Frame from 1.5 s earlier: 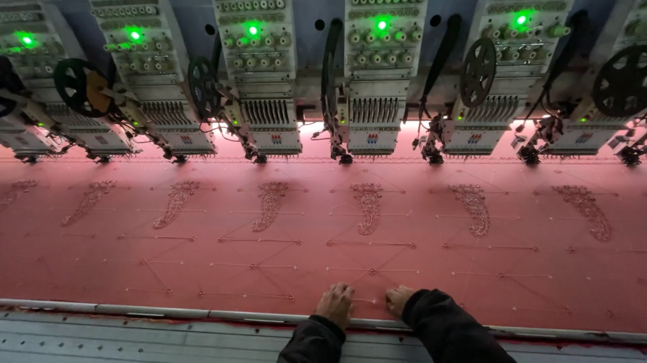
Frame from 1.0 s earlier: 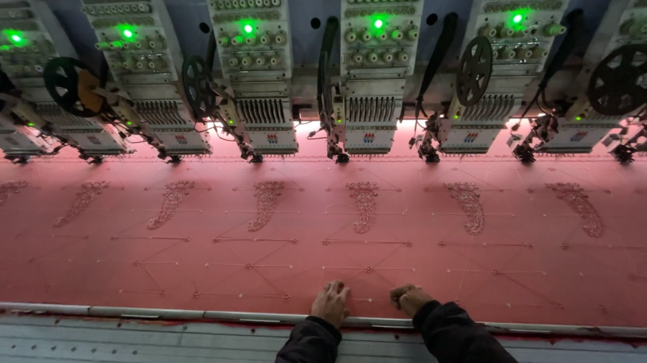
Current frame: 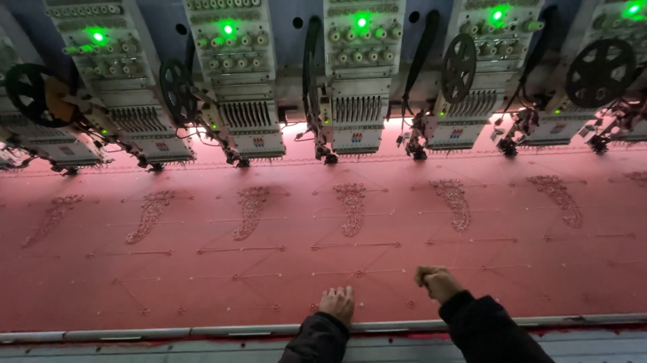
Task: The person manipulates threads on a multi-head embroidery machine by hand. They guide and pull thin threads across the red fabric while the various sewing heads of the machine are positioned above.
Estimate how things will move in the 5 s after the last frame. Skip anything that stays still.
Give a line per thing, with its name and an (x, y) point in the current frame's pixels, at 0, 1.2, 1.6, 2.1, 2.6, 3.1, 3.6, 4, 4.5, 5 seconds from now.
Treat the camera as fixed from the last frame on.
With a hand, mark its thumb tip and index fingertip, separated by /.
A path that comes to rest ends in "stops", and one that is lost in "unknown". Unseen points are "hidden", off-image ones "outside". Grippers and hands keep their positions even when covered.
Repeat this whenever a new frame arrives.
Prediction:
thin pale thread: (416, 278) (386, 273) (378, 273) (416, 287) hidden hidden hidden hidden hidden (324, 288)
left hand: (350, 301)/(349, 294) (326, 298)/(331, 299) (315, 290)/(324, 289) (344, 282)/(337, 280) (355, 285)/(345, 278) (359, 288)/(357, 285) (304, 273)/(307, 275) (277, 296)/(290, 290) (308, 295)/(311, 283) (313, 291)/(314, 287)
right hand: (429, 284)/(421, 282) (390, 269)/(391, 272) (391, 281)/(385, 286) (425, 294)/(420, 292) (452, 292)/(439, 285) (429, 289)/(414, 284) (387, 282)/(374, 281) (333, 274)/(333, 279) (324, 276)/(330, 281) (333, 275)/(330, 277)

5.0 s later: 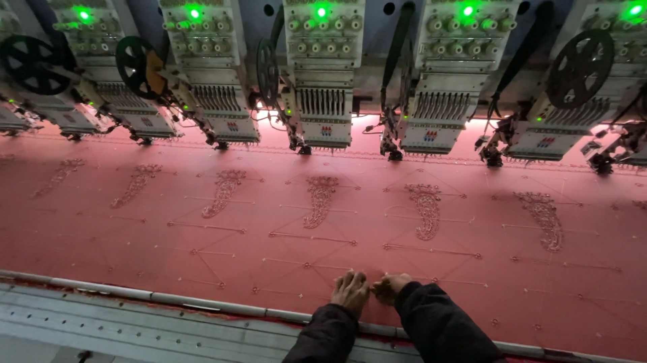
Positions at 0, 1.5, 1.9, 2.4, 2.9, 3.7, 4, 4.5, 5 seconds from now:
thin pale thread: (372, 288) hidden (380, 277) (381, 284) (383, 288) (387, 293) (390, 292) (396, 297) hidden
left hand: (365, 291)/(366, 287) (363, 275)/(366, 272) (377, 266)/(378, 266) (378, 268)/(385, 272) (382, 308)/(384, 302) (392, 311)/(386, 293) (393, 309)/(390, 297) (393, 300)/(389, 296) (398, 310)/(392, 299)
right hand: (381, 277)/(379, 279) (382, 300)/(381, 294) (389, 293)/(381, 297) (401, 302)/(390, 307) (409, 300)/(403, 303) (383, 317)/(387, 302) (393, 311)/(389, 297) (400, 295)/(402, 294) (402, 305)/(406, 304)

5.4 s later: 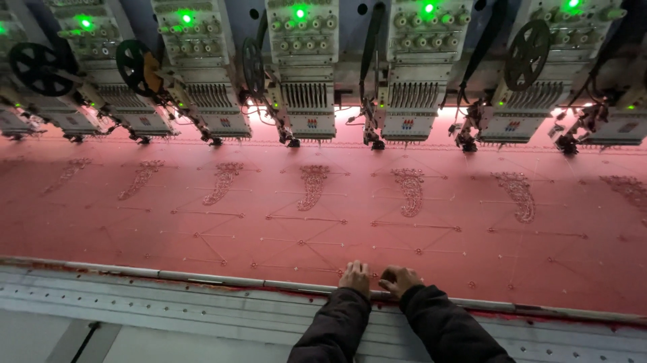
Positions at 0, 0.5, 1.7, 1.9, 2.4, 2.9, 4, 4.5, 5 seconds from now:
left hand: (365, 272)/(366, 270) (373, 277)/(369, 272) (302, 253)/(306, 257) (295, 254)/(298, 257) (296, 261)/(298, 264) (285, 260)/(286, 263) (309, 277)/(308, 275) (299, 285)/(299, 276) (305, 290)/(303, 282)
right hand: (379, 281)/(382, 279) (366, 296)/(368, 279) (338, 264)/(342, 259) (333, 269)/(339, 260) (324, 277)/(325, 271) (324, 278)/(331, 272) (334, 286)/(336, 295) (332, 283)/(329, 290) (330, 285)/(329, 289)

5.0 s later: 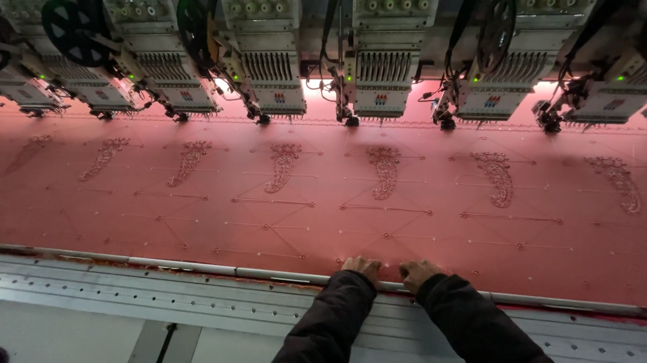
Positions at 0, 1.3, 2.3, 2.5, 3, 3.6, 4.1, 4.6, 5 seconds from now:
thin pale thread: (391, 265) hidden hidden hidden (383, 251) (438, 273) (423, 264) (428, 271) (422, 264)
left hand: (381, 283)/(375, 274) (326, 244)/(334, 242) (380, 263)/(364, 250) (375, 261)/(364, 253) (367, 264)/(359, 241) (389, 258)/(388, 257) (402, 264)/(404, 263) (422, 278)/(422, 277) (407, 265)/(407, 265)
right hand: (407, 278)/(404, 281) (439, 246)/(429, 247) (407, 261)/(403, 263) (410, 262)/(400, 261) (402, 258)/(394, 262) (453, 259)/(445, 256) (431, 269)/(430, 261) (425, 272)/(433, 277) (427, 274)/(431, 270)

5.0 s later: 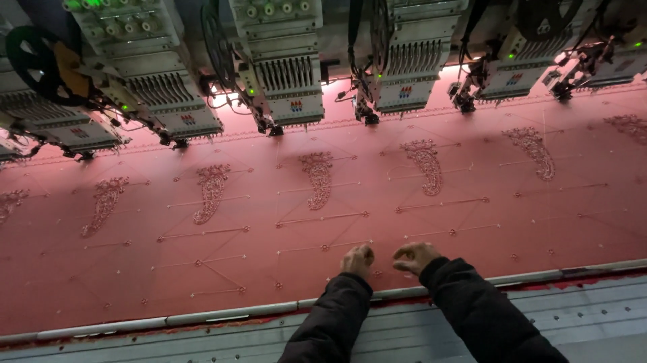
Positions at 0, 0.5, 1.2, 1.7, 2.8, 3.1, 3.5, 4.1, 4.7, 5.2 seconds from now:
thin pale thread: (384, 254) (385, 267) (380, 270) (378, 267) (363, 229) (405, 242) (405, 250) (416, 237) (410, 241) (380, 261)
left hand: (371, 258)/(371, 258) (382, 269)/(383, 269) (376, 264)/(372, 266) (378, 262)/(374, 263) (340, 238)/(348, 244) (328, 236)/(338, 239) (321, 244)/(332, 249) (352, 243)/(363, 249) (370, 260)/(382, 252) (333, 275)/(342, 252)
right hand: (390, 264)/(394, 258) (383, 272)/(391, 269) (380, 272)/(382, 270) (380, 270)/(380, 271) (381, 224)/(383, 225) (398, 226)/(398, 228) (424, 265)/(417, 257) (410, 231)/(414, 232) (404, 267)/(402, 248) (378, 282)/(375, 258)

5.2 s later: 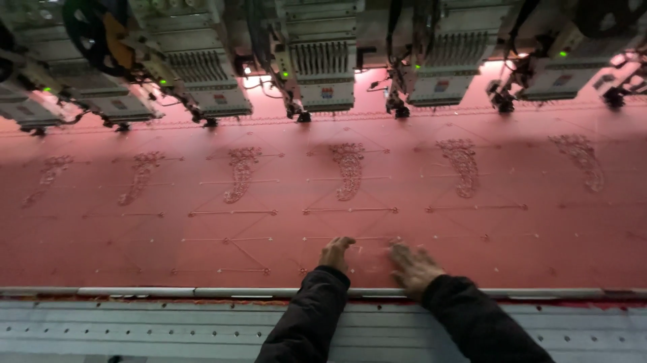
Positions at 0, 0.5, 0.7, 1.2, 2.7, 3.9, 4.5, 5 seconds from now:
thin pale thread: (392, 252) (388, 254) (388, 253) (389, 252) (373, 247) (318, 248) (308, 251) (316, 248)
left hand: (344, 261)/(355, 240) (336, 253)/(348, 241) (343, 249)/(347, 243) (357, 263)/(368, 248) (361, 244)/(365, 250) (314, 259)/(316, 262) (316, 259)/(319, 256) (316, 261)/(319, 252)
right hand: (388, 273)/(387, 249) (382, 274)/(381, 244) (355, 290)/(351, 264) (407, 253)/(399, 246) (379, 258)/(379, 244) (315, 250)/(317, 251) (304, 236)/(301, 241) (313, 239)/(308, 238)

